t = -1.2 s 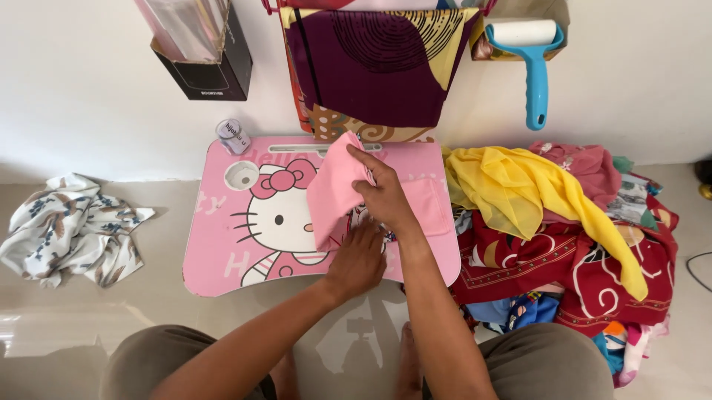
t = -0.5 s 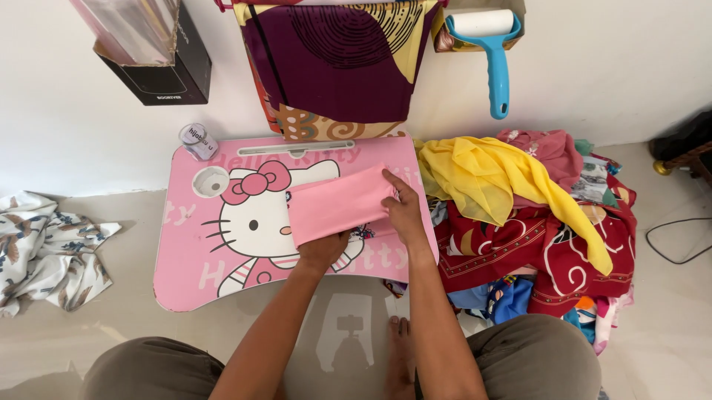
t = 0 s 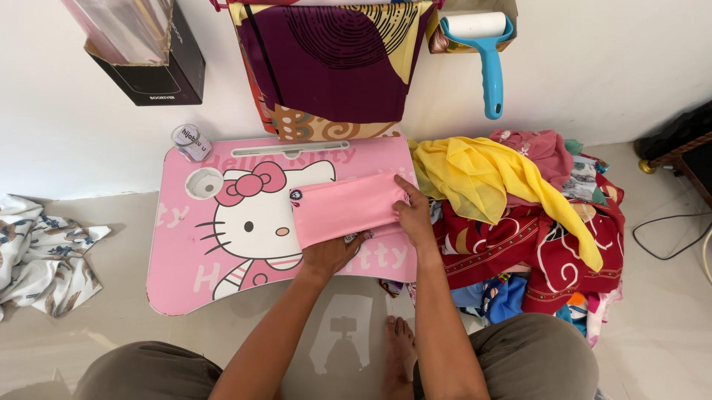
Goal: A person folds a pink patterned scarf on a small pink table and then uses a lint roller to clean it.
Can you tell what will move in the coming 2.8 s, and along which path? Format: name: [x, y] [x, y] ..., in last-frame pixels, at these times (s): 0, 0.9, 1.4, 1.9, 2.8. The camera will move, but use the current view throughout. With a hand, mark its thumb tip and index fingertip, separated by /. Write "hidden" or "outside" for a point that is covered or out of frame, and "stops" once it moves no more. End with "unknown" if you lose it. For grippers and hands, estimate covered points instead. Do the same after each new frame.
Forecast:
left hand: [374, 233]/[343, 225] [375, 242]/[348, 237] [374, 263]/[351, 250] [341, 242]/[327, 211] [332, 245]/[295, 217]
right hand: [396, 211]/[395, 178] [401, 214]/[403, 188] [401, 214]/[402, 191] [344, 213]/[352, 188] [363, 184]/[379, 158]

